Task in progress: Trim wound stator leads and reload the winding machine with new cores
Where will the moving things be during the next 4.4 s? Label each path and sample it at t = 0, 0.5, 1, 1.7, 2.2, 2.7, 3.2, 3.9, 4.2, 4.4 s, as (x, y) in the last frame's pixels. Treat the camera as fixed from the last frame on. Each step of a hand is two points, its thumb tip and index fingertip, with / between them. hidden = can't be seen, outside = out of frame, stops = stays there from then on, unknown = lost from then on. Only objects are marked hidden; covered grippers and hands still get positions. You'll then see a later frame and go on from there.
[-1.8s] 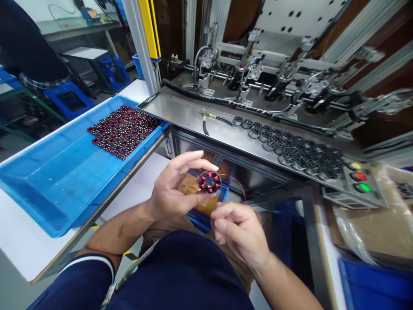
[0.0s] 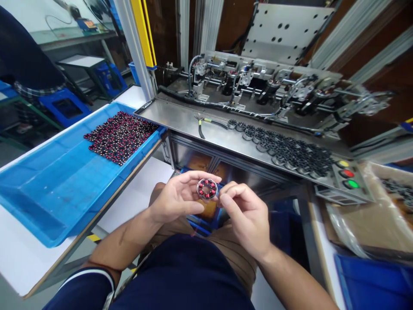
red-wound stator: (207, 189) (207, 196) (206, 197) (205, 195) (204, 196) (206, 197) (214, 206) (214, 205) (215, 201) (216, 200)
left hand: (206, 214)/(213, 177) (212, 209)/(211, 184) (211, 208)/(214, 185) (211, 210)/(211, 184) (211, 209)/(212, 184) (213, 210)/(215, 183) (222, 228)/(225, 202) (225, 226)/(215, 190) (220, 228)/(222, 187) (211, 211)/(222, 193)
right hand: (222, 193)/(225, 205) (220, 192)/(220, 201) (220, 190)/(221, 195) (218, 199)/(219, 204) (223, 203)/(222, 199) (219, 211)/(217, 210) (219, 229)/(215, 218) (229, 212)/(227, 210) (230, 203)/(225, 207) (232, 203)/(226, 208)

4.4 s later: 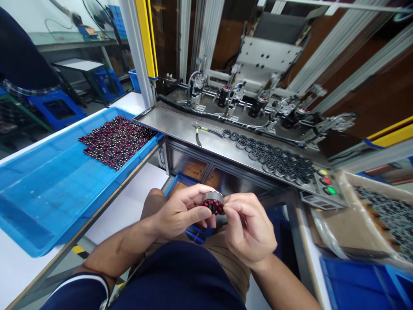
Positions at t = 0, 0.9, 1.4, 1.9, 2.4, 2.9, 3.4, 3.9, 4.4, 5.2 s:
red-wound stator: (214, 203) (215, 209) (215, 206) (216, 208) (214, 204) (213, 206) (216, 218) (215, 210) (214, 210) (208, 173)
left hand: (209, 213)/(218, 197) (208, 209)/(218, 208) (208, 221)/(207, 192) (213, 215)/(219, 204) (217, 225)/(215, 197) (215, 223)/(210, 192) (210, 204)/(224, 215) (212, 187)/(226, 217) (204, 181)/(222, 191) (204, 182)/(210, 165)
right hand: (228, 205)/(223, 210) (229, 213)/(226, 216) (228, 205)/(226, 210) (222, 220)/(247, 193) (229, 209)/(226, 209) (225, 200)/(222, 209) (230, 214)/(225, 215) (235, 202)/(231, 207) (235, 195)/(230, 202) (222, 163)/(219, 168)

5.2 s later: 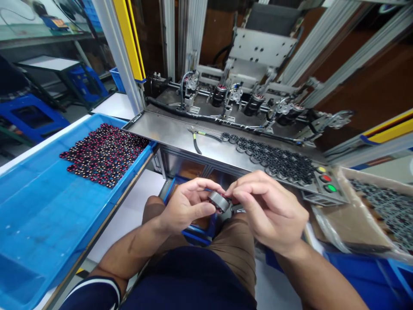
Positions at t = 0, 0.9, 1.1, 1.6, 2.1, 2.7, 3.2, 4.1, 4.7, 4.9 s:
red-wound stator: (219, 201) (217, 194) (220, 200) (220, 219) (234, 229) (226, 237) (222, 241) (189, 227) (159, 199) (162, 200)
left hand: (216, 211)/(219, 188) (213, 217)/(212, 179) (218, 225)/(216, 181) (228, 239)/(225, 209) (234, 242)/(247, 224) (220, 246)/(237, 221) (217, 252)/(236, 227) (190, 237)/(198, 220) (160, 203)/(159, 189) (162, 201)/(161, 191)
right hand: (235, 189)/(233, 198) (223, 201)/(210, 188) (215, 209)/(223, 190) (234, 229)/(236, 232) (284, 239)/(270, 229) (240, 247)/(245, 247) (241, 247)/(240, 249) (223, 230)/(216, 229) (190, 145)/(196, 132) (196, 144)/(197, 137)

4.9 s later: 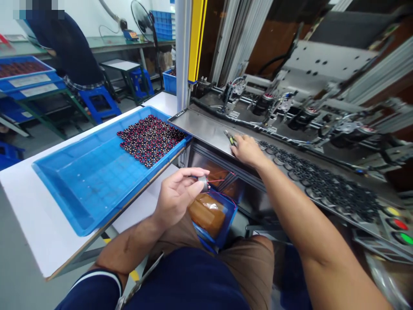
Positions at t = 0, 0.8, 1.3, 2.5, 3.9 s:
red-wound stator: (203, 183) (242, 198) (241, 202) (242, 209) (245, 212)
green and black wire cutters: (232, 139) (253, 236) (247, 235) (251, 234) (260, 252)
left hand: (203, 183)/(203, 175) (248, 211)/(246, 189) (247, 216)/(247, 193) (237, 219)/(250, 206) (235, 219)/(255, 213)
right hand: (230, 147)/(233, 140) (243, 254)/(250, 222) (240, 250)/(244, 220) (247, 249)/(249, 217) (274, 292)/(264, 244)

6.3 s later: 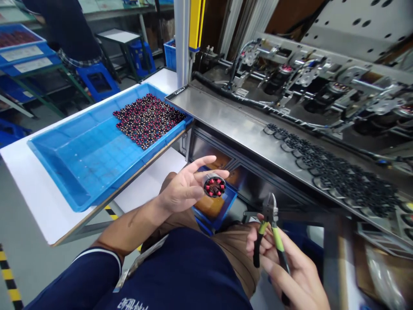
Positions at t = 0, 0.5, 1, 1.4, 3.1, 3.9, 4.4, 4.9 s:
red-wound stator: (214, 186) (124, 143) (112, 123) (119, 125) hidden hidden hidden hidden
green and black wire cutters: (271, 226) (237, 144) (220, 104) (219, 105) (240, 126) stops
left hand: (205, 193)/(214, 159) (131, 148)/(124, 133) (114, 119)/(111, 118) (122, 121)/(119, 118) outside unknown

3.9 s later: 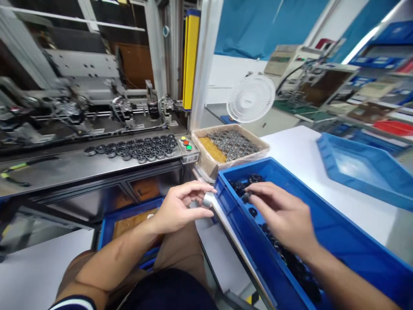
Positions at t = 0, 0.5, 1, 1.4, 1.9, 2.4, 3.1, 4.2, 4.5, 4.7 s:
bare steel stator core: (208, 200) (230, 223) (225, 220) (222, 210) (218, 210) (209, 202) (224, 216) (226, 220) stops
black plastic stator end cap: (246, 196) (236, 226) (231, 223) (225, 213) (213, 210) (204, 202) (219, 214) (220, 218) stops
black plastic stator end cap: hidden hidden hidden hidden hidden (255, 200) (232, 220) (232, 223) (232, 223) (234, 226)
left hand: (213, 218)/(214, 190) (237, 246)/(237, 213) (231, 244)/(232, 209) (222, 219)/(229, 201) (223, 222)/(226, 195) (216, 217)/(217, 193) (232, 237)/(233, 208) (235, 242)/(234, 210) stops
right hand: (254, 196)/(249, 192) (242, 224)/(241, 220) (238, 231)/(234, 222) (253, 192)/(256, 178) (249, 209)/(250, 207) (250, 204)/(251, 206) (241, 221)/(235, 214) (236, 229)/(234, 217) (238, 231)/(233, 219) (239, 233)/(235, 221)

